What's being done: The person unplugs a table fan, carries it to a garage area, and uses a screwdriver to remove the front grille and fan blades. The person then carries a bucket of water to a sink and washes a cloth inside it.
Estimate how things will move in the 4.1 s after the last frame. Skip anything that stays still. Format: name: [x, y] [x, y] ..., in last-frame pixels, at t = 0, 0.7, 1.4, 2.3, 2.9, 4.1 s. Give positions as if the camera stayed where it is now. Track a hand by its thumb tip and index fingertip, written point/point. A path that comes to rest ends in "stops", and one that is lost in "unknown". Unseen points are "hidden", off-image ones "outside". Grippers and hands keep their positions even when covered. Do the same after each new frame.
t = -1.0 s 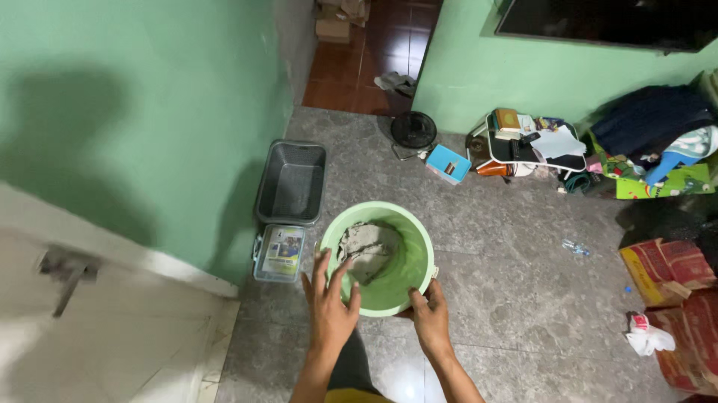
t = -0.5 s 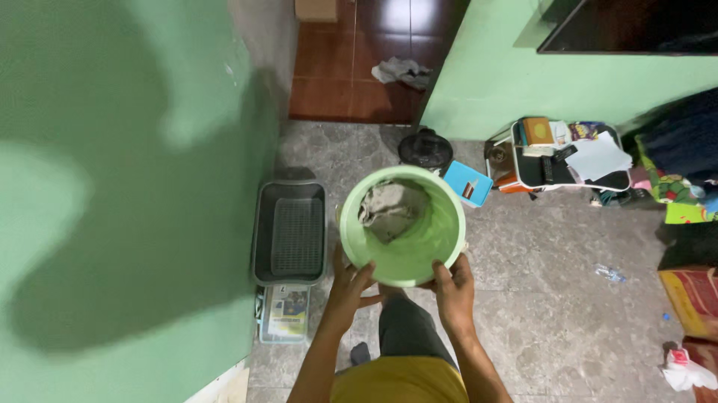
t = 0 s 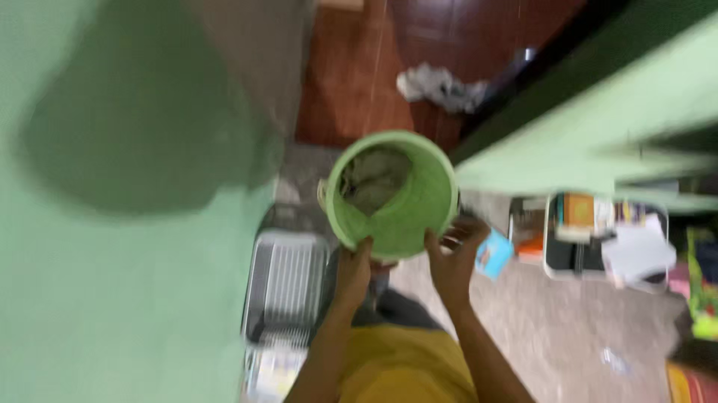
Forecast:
light green plastic bucket: [392, 195] outside outside outside outside outside
gray cloth: [375, 179] outside outside outside outside outside
left hand: [367, 239]/[361, 223] outside outside outside outside outside
right hand: [430, 230]/[458, 221] outside outside outside outside outside

